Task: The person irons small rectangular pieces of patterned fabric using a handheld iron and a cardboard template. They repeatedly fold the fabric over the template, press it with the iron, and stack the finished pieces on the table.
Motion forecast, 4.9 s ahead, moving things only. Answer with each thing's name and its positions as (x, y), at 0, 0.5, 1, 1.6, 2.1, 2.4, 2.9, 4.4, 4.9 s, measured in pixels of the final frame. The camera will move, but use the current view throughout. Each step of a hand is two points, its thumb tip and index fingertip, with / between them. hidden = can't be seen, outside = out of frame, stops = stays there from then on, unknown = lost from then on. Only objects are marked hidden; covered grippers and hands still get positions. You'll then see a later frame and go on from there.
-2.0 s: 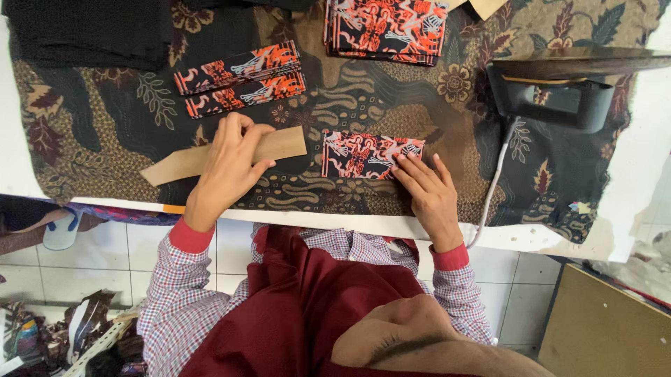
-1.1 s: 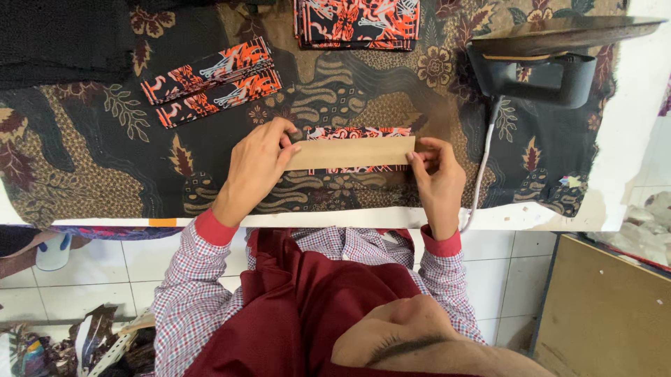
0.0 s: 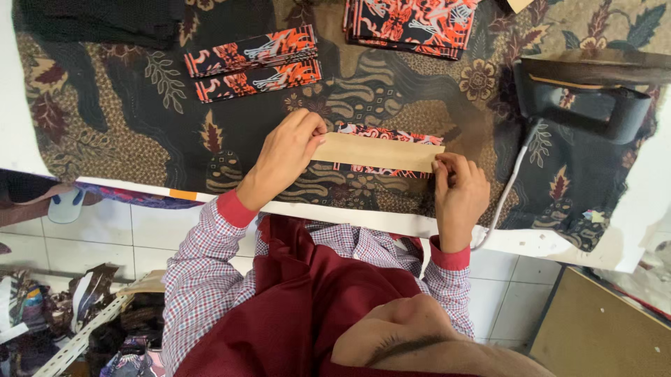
left hand: (323, 137)/(319, 131) (319, 138)/(324, 134) (356, 181)/(365, 164) (363, 172)/(364, 159) (356, 169)/(349, 158) (355, 166)/(350, 157) (354, 162)/(350, 153) (380, 158)/(404, 137) (391, 164)/(405, 138)
right hand: (436, 162)/(441, 159) (436, 162)/(440, 159) (429, 176)/(421, 159) (416, 176)/(421, 167) (419, 173)/(424, 169) (420, 172)/(424, 167) (418, 171)/(425, 166) (423, 165)/(430, 143) (424, 164)/(434, 148)

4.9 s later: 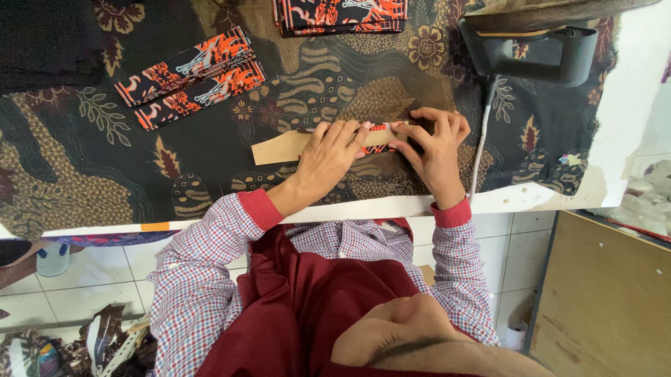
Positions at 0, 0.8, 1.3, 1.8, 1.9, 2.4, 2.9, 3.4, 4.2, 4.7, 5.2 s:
brown cardboard template strip: (330, 142) (335, 142) (333, 142) (324, 146) (324, 146) (322, 144) (322, 146) (316, 138) (323, 141) (195, 157) (185, 161)
grey handheld iron: (540, 38) (462, 105) (405, 145) (350, 120) (341, 119) (408, 145) (356, 165) (370, 153) (500, 57) stops
orange and black patterned fabric piece: (352, 139) (350, 141) (343, 145) (326, 148) (326, 148) (326, 148) (326, 148) (326, 148) (342, 141) stops
left hand: (358, 152)/(365, 123) (352, 146)/(365, 121) (336, 155)/(328, 122) (301, 167)/(297, 163) (303, 165)/(295, 161) (305, 160)/(293, 157) (288, 154)/(285, 151) (279, 157)/(270, 127) (267, 141)/(276, 128) (157, 159)/(152, 142) (326, 166)/(326, 161)
right hand: (390, 144)/(397, 126) (477, 126)/(482, 109) (409, 146)/(438, 138) (336, 134)/(366, 114) (327, 136)/(354, 114) (403, 163)/(427, 147) (350, 184)/(368, 167) (367, 166)/(381, 130) (384, 153)/(392, 144) (390, 158)/(387, 150) (371, 159)/(379, 130)

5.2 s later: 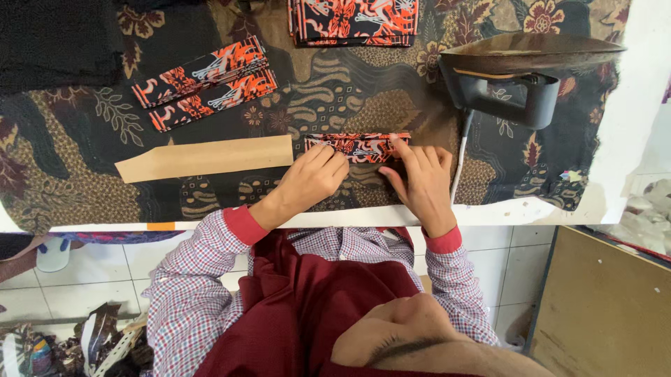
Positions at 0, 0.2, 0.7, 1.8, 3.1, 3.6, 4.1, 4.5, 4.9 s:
grey handheld iron: (514, 73) (514, 73) (514, 73) (514, 73) (430, 153) (419, 151) stops
orange and black patterned fabric piece: (358, 148) (358, 148) (359, 144) (367, 142) (348, 146) (333, 146) (329, 145) (333, 145) (336, 148)
left hand: (339, 172)/(339, 167) (341, 169)/(344, 163) (349, 162)/(354, 150) (351, 150)/(359, 137) (342, 147)/(340, 135) (306, 151)/(299, 146) (317, 147)/(301, 141) (328, 152)/(315, 142) (312, 149)/(301, 148)
right hand: (382, 167)/(393, 140) (378, 169)/(390, 139) (379, 169)/(393, 140) (400, 143)/(413, 147) (420, 169)/(447, 160) (417, 166)/(439, 156) (418, 165)/(440, 156) (416, 163)/(439, 155) (420, 167)/(441, 157)

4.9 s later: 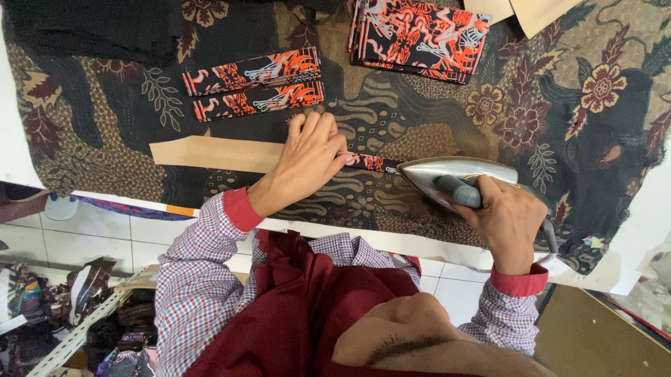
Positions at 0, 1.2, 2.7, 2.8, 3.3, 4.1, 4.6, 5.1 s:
grey handheld iron: (463, 186) (393, 166) (599, 134) stops
orange and black patterned fabric piece: (377, 164) hidden (349, 155) (319, 132) (259, 68) (254, 70) stops
orange and black patterned fabric piece: (419, 38) (419, 38) (419, 38) (419, 38) (419, 38) (426, 35) (433, 43) (386, 166)
left hand: (350, 158)/(339, 155) (323, 159)/(332, 147) (308, 161)/(304, 157) (268, 144)/(262, 139) (213, 106)/(181, 94) (373, 54)/(382, 48) (394, 53)/(399, 44) (289, 175)/(284, 137)
right hand: (451, 198)/(476, 194) (367, 177)/(400, 172) (385, 165)/(383, 157) (363, 142)/(356, 137) (305, 96)/(331, 69) (449, 87)/(456, 61) (472, 77)/(475, 70) (417, 198)/(415, 186)

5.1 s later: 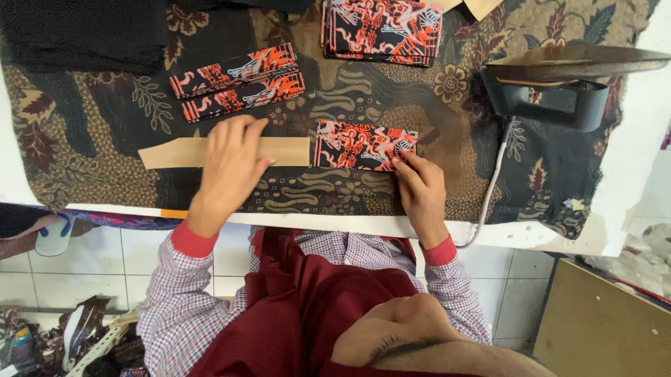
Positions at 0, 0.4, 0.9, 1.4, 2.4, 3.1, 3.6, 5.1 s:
brown cardboard template strip: (224, 152) (267, 173) (347, 148) stops
grey handheld iron: (561, 84) (561, 84) (561, 84) (561, 84) (561, 84) (561, 84) (561, 84) (447, 161)
left hand: (271, 160)/(263, 121) (304, 169)/(304, 163) (306, 142)/(303, 126) (305, 140)/(296, 126) (358, 170)/(360, 165) (364, 160)/(363, 151) (365, 148)/(382, 119) (371, 153)/(386, 133)
right hand: (399, 173)/(396, 159) (375, 188)/(387, 165) (418, 154)/(430, 145) (412, 151)/(437, 141) (405, 166)/(409, 156) (405, 162)/(409, 158) (405, 161)/(414, 124) (464, 162)/(470, 161)

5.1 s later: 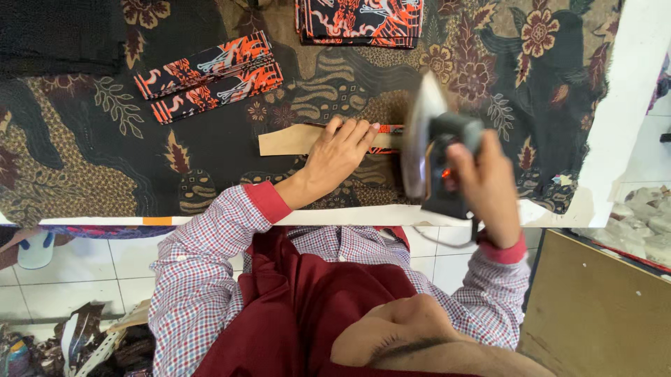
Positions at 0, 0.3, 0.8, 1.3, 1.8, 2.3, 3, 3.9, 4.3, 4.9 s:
grey handheld iron: (438, 147) (411, 150) (385, 117) (367, 106) (401, 113) (384, 109) (427, 120) (354, 156) (455, 97) (528, 76)
orange and black patterned fabric piece: (362, 139) (360, 140) (351, 140) (350, 138) (352, 141) (350, 139) (348, 133) (348, 133) (348, 133) (356, 133)
left hand: (359, 142)/(374, 121) (342, 134)/(352, 112) (306, 141)/(310, 132) (311, 155)/(306, 151) (312, 149)/(307, 116) (315, 158)/(307, 126) (311, 154)/(302, 148) (279, 141)/(285, 129) (283, 144)/(283, 118) (280, 135)/(292, 121)
right hand: (456, 147)/(461, 144) (418, 152)/(440, 149) (371, 130)/(395, 115) (347, 120)/(375, 104) (390, 125)/(417, 109) (369, 125)/(395, 109) (414, 137)/(440, 124) (334, 170)/(359, 157) (459, 105)/(473, 98) (393, 150)/(402, 139)

